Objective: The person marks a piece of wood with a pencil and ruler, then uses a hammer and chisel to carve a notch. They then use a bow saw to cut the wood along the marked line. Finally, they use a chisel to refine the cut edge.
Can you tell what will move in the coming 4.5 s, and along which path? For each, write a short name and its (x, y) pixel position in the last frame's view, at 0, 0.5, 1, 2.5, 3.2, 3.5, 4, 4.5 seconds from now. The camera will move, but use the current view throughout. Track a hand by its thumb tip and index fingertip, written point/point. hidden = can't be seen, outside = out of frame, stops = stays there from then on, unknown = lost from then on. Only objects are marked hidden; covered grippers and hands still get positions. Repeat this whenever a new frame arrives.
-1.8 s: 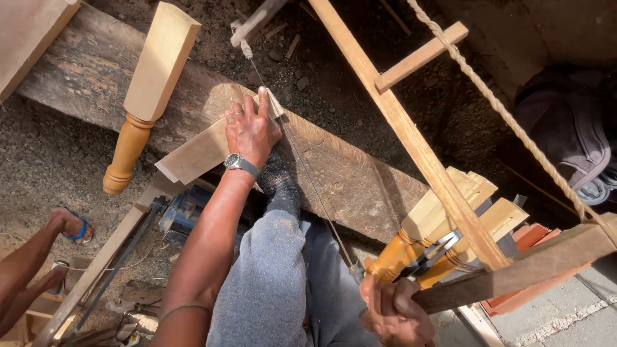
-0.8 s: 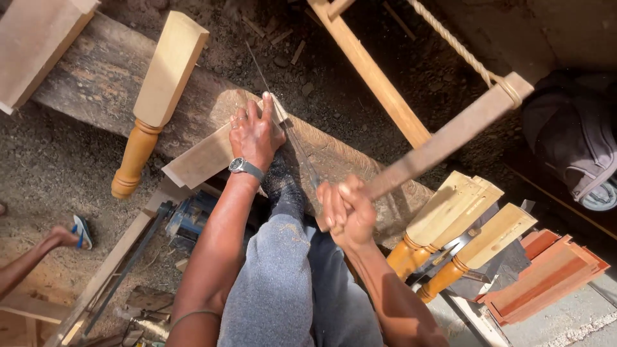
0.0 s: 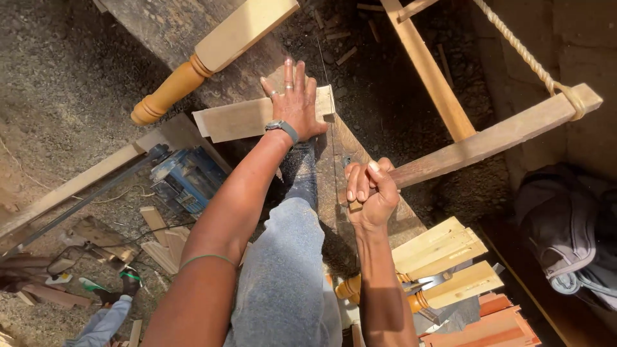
wooden bow saw: (419, 53) (440, 119) (450, 150) (429, 108) (419, 98) (440, 172) (439, 129) (431, 112)
flat wooden board with tenon ends: (258, 116) (261, 123) (257, 131) (258, 125) stops
right hand: (370, 169)/(377, 193) (397, 303)/(399, 323) (409, 325)/outside (384, 224)/(380, 246) (374, 184)/(371, 210) (396, 311)/(391, 332) (382, 223)/(378, 249) (373, 198)/(367, 223)

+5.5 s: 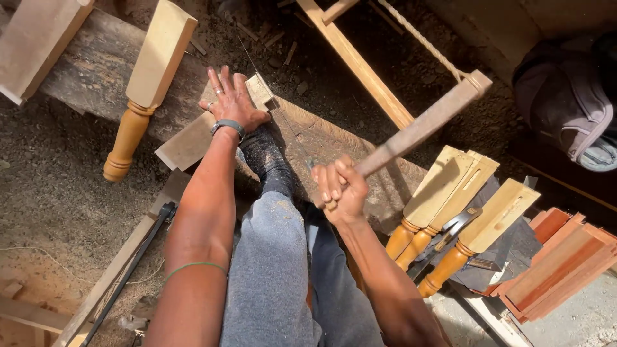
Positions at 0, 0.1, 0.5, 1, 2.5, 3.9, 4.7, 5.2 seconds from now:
wooden bow saw: (345, 48) (366, 69) (336, 50) (353, 32) (382, 34) (311, 27) (360, 75) (347, 62)
flat wooden board with tenon ends: (210, 127) (205, 117) (205, 127) (203, 126) (210, 157) (211, 128) stops
left hand: (264, 119)/(239, 85) (265, 116)/(240, 83) (263, 116)/(238, 79) (264, 114)/(240, 80) (176, 151)/(146, 160) (251, 118)/(256, 84) (252, 113)/(252, 82) (251, 112)/(252, 79)
right hand: (334, 168)/(345, 190) (373, 226)/(380, 247) (344, 168)/(351, 186) (366, 138)/(372, 155) (384, 76)/(394, 96) (324, 155)/(333, 168) (393, 266)/(398, 283) (358, 231)/(362, 244)

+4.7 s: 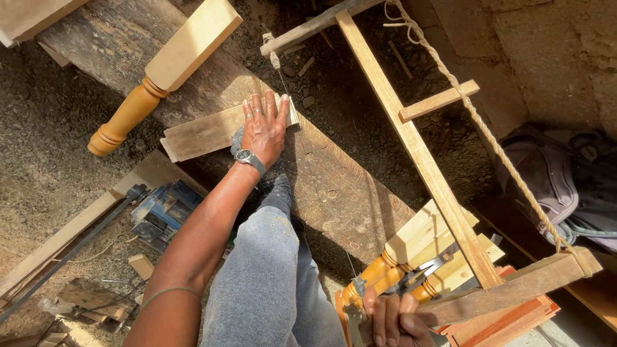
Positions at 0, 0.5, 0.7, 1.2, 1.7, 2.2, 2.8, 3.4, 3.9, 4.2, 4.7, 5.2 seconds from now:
wooden bow saw: (405, 130) (397, 116) (381, 92) (368, 69) (405, 142) (364, 44) (368, 61) (351, 45) (391, 107) (350, 42) (400, 114) (391, 82)
left hand: (274, 126)/(283, 97) (273, 125)/(284, 94) (270, 128)/(282, 97) (266, 130)/(284, 95) (269, 131)/(285, 96) (267, 130)/(286, 95) (275, 129)/(286, 96) (276, 76)/(269, 89) (271, 86)/(267, 84) stops
right hand: (405, 318)/(405, 334) (376, 276)/(376, 289) (361, 229)/(363, 245) (344, 173)/(350, 192) (396, 313)/(395, 331) (331, 141)/(336, 160) (337, 178)/(338, 200) (331, 151)/(338, 169) (387, 284)/(386, 303) (327, 148)/(335, 171) (393, 285)/(395, 307) (363, 215)/(368, 235)

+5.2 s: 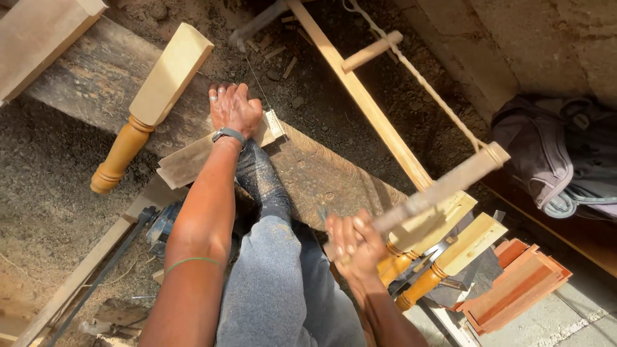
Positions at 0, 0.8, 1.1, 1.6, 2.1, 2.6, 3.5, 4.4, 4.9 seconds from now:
wooden bow saw: (359, 92) (335, 78) (373, 130) (329, 69) (381, 143) (343, 92) (376, 137) (372, 127) (385, 148)
right hand: (352, 223)/(360, 242) (328, 173)/(334, 190) (386, 282)/(394, 300) (322, 165)/(328, 183) (390, 302)/(400, 321) (340, 202)/(347, 221) (395, 290)/(396, 310) (385, 271)/(387, 286) (403, 307)/(410, 323)

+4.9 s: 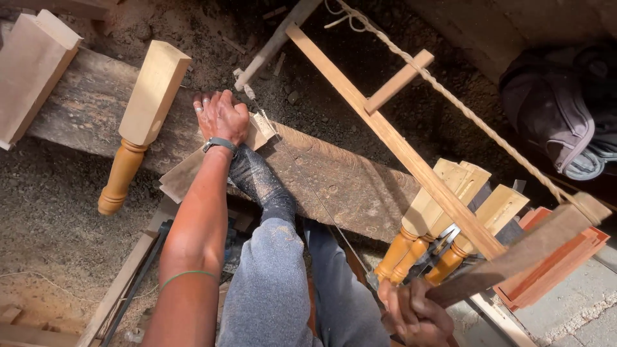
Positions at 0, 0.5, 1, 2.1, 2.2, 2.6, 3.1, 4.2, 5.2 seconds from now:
wooden bow saw: (381, 125) (327, 66) (403, 101) (401, 90) stops
flat wooden board with tenon ends: (212, 159) (208, 160) (236, 134) (312, 233) (325, 249) (163, 262) (301, 142) (262, 216) (299, 157)
wood-handled chisel: hidden hidden hidden hidden hidden hidden outside (324, 142) (435, 298)
left hand: (239, 103)/(232, 106) (237, 100)/(230, 103) (266, 133)/(245, 101) (371, 181)/(351, 156) (404, 192)/(378, 168) (251, 224)/(256, 204) (30, 109)/outside (284, 178)/(285, 166) (292, 115)/(273, 117)
right hand: (406, 290)/(415, 307) (339, 171)/(346, 187) (396, 148)/(394, 164) (592, 275)/(575, 264) (554, 281)/(546, 273) (487, 277)/(510, 244) (286, 183)/(321, 144) (313, 195)/(318, 169) (418, 302)/(431, 275)

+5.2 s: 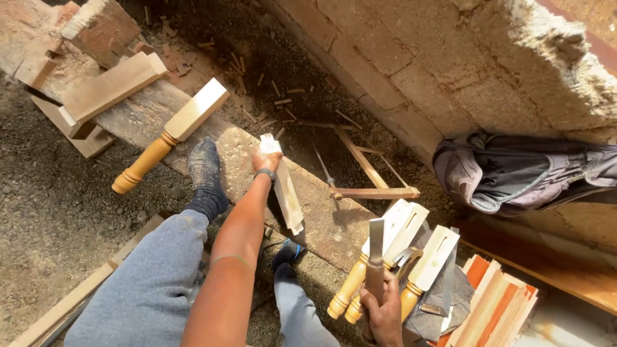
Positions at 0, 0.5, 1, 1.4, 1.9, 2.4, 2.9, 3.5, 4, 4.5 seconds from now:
flat wooden board with tenon ends: (282, 185) (283, 165) (289, 153) (288, 150) (289, 154) (289, 164) (289, 155) (291, 154) (288, 160) (280, 158)
wood-handled chisel: (375, 265) (327, 199) (305, 191) (302, 192) (303, 192) (311, 172) (303, 194) (307, 195) (307, 191) (338, 172)
left hand: (283, 151)/(269, 152) (279, 156)/(272, 128) (298, 169)/(287, 131) (294, 170)/(285, 132) (298, 176)/(285, 139) (300, 167)/(286, 148) (285, 179)/(284, 142) (295, 176)/(287, 141) (294, 167)/(284, 148) (278, 153)/(275, 144)
right hand: (366, 290)/(377, 272) (324, 204)/(329, 179) (301, 192)/(302, 169) (299, 193)/(301, 170) (300, 190)/(301, 169) (307, 171)/(309, 150) (303, 201)/(304, 179) (307, 200)/(307, 178) (305, 192)/(306, 170) (334, 178)/(340, 157)

